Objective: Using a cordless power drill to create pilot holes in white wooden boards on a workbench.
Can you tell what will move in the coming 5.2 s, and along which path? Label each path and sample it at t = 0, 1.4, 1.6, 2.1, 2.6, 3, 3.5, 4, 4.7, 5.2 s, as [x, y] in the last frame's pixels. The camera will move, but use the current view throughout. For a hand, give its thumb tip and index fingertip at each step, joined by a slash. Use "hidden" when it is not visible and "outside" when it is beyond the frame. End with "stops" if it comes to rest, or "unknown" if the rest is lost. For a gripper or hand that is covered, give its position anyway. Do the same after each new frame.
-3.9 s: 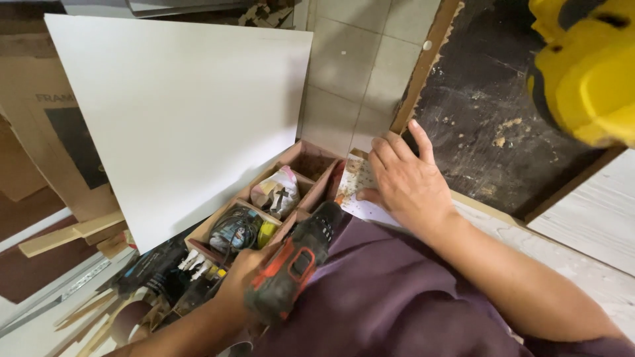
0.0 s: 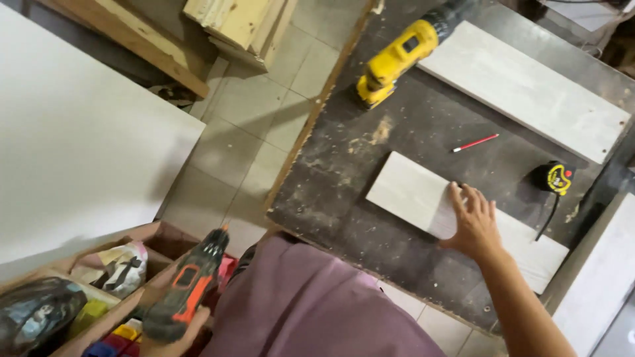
black and orange cordless drill: hidden [171, 240] [189, 220] [208, 196] [204, 200] [212, 190] [211, 183] [211, 184] [207, 193] [212, 189]
white wooden board: [464, 221] [350, 218] [354, 221] [357, 223] [356, 222] [355, 224] stops
right hand: [437, 248]/[452, 185] [289, 181]/[292, 157] [276, 159]/[285, 162] [276, 158]/[285, 165] [276, 157]/[285, 164] [277, 157]/[285, 165] [271, 156]/[280, 163] [272, 156]/[281, 163] [271, 158]/[281, 167] [275, 159]/[283, 168]

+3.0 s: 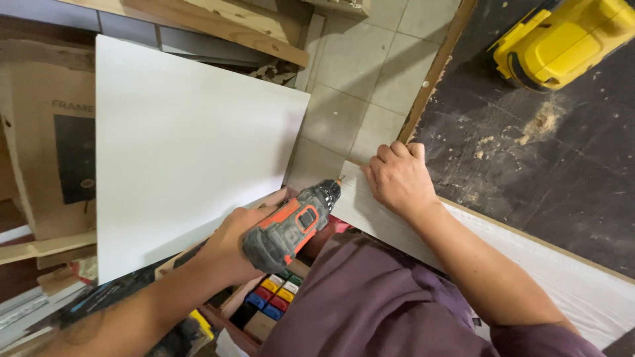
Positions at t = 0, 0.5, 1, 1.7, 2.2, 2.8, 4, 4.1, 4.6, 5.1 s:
black and orange cordless drill: [293, 227] [289, 225] [289, 225] [287, 231] [291, 230] [294, 227] [301, 220] [306, 215] stops
left hand: [289, 261]/[283, 241] [288, 211]/[304, 211] [289, 209]/[299, 199] [286, 244]/[293, 236] [294, 225]/[301, 229] [297, 237]/[297, 241] [303, 228]/[308, 213] [314, 197]/[318, 154] [320, 215]/[324, 155] [314, 212]/[315, 158]

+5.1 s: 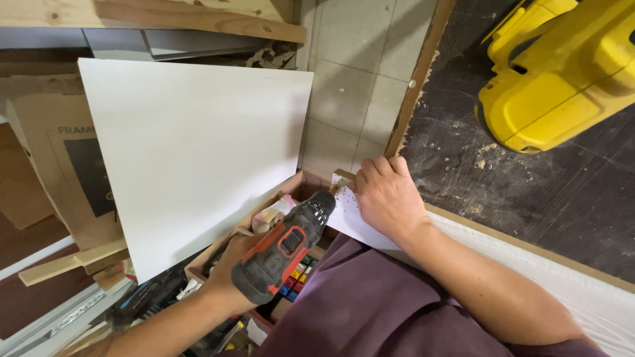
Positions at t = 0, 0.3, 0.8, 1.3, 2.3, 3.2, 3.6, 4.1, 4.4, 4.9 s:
black and orange cordless drill: [285, 247] [285, 245] [285, 243] [269, 287] [273, 285] [272, 287] [273, 286] [273, 286] [277, 291] [279, 296]
left hand: [291, 242]/[290, 181] [290, 256]/[291, 264] [284, 269]/[271, 273] [270, 299]/[267, 315] [273, 302]/[279, 299] [274, 300]/[274, 308] [268, 302]/[265, 311] [273, 301]/[280, 288] [276, 303]/[283, 288] [270, 298]/[275, 301]

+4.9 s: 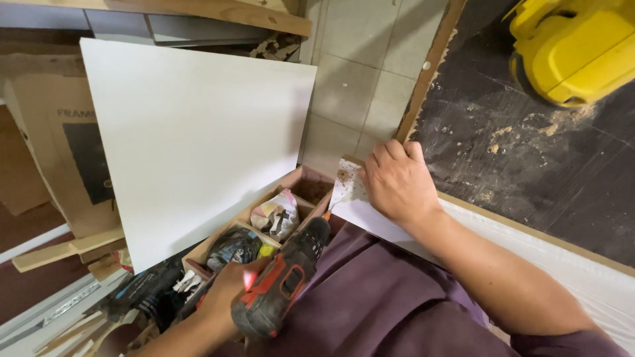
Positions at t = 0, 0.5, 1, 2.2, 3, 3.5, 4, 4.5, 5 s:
black and orange cordless drill: [283, 280] [282, 280] [284, 283] [290, 279] [291, 277] [293, 268] [251, 280] [267, 282] [243, 265]
white wooden board: [481, 252] [479, 247] [478, 246] [479, 246] [478, 247] [480, 249] [493, 250] [450, 253] [406, 355]
left hand: [273, 281]/[279, 284] [278, 281]/[280, 283] [270, 283]/[277, 276] [271, 278]/[281, 270] [285, 280]/[292, 266] [289, 279]/[290, 271] [252, 298]/[256, 271] [273, 300]/[273, 299] [258, 289]/[255, 292]
right hand: [358, 167]/[378, 171] [359, 171]/[380, 174] [359, 174]/[380, 174] [360, 175]/[381, 177] [361, 176]/[380, 177] [364, 173]/[381, 177] [353, 255]/[332, 226] [356, 164]/[374, 117] [417, 303]/[436, 288]

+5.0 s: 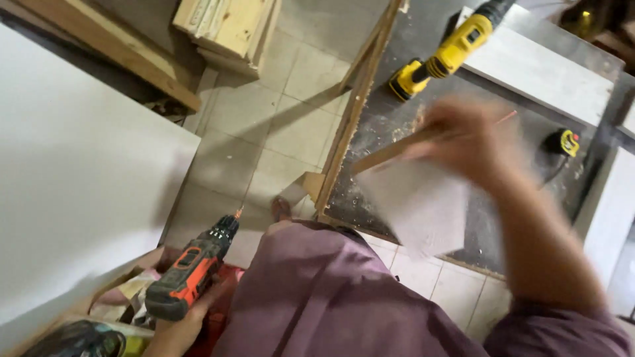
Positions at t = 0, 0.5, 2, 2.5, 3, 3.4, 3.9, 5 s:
black and orange cordless drill: [192, 268] [197, 242] [260, 231] [280, 225] [292, 207] [297, 197] [309, 181] [304, 172]
white wooden board: [417, 193] hidden [397, 202] [408, 200] [412, 197] [414, 197] [414, 198] [409, 203]
left hand: [213, 294]/[209, 299] [213, 275]/[219, 264] [268, 257]/[262, 251] [285, 255]/[267, 255] [295, 235]/[290, 224] [304, 220]/[300, 210] [322, 202]/[305, 192] [299, 152]/[296, 155]

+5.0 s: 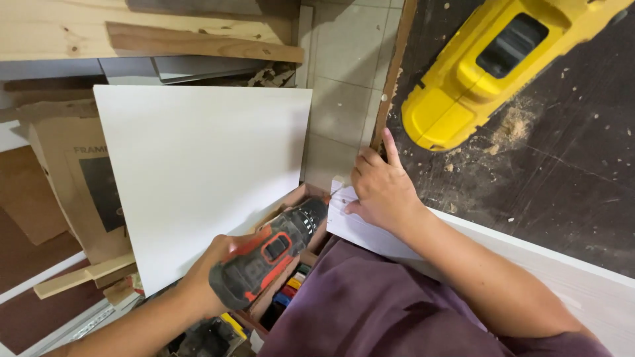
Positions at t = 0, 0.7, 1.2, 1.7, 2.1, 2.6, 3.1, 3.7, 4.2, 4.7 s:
black and orange cordless drill: [269, 254] [276, 263] [279, 259] [284, 258] [287, 254] [286, 251] [289, 252] [270, 275] [274, 299] [278, 297]
left hand: [265, 229]/[268, 226] [278, 274]/[270, 274] [285, 271]/[287, 256] [286, 265]/[270, 274] [292, 264]/[286, 265] [295, 263]/[289, 268] [296, 257]/[289, 270] [272, 276]/[273, 238] [277, 313]/[279, 311] [286, 313]/[289, 290]

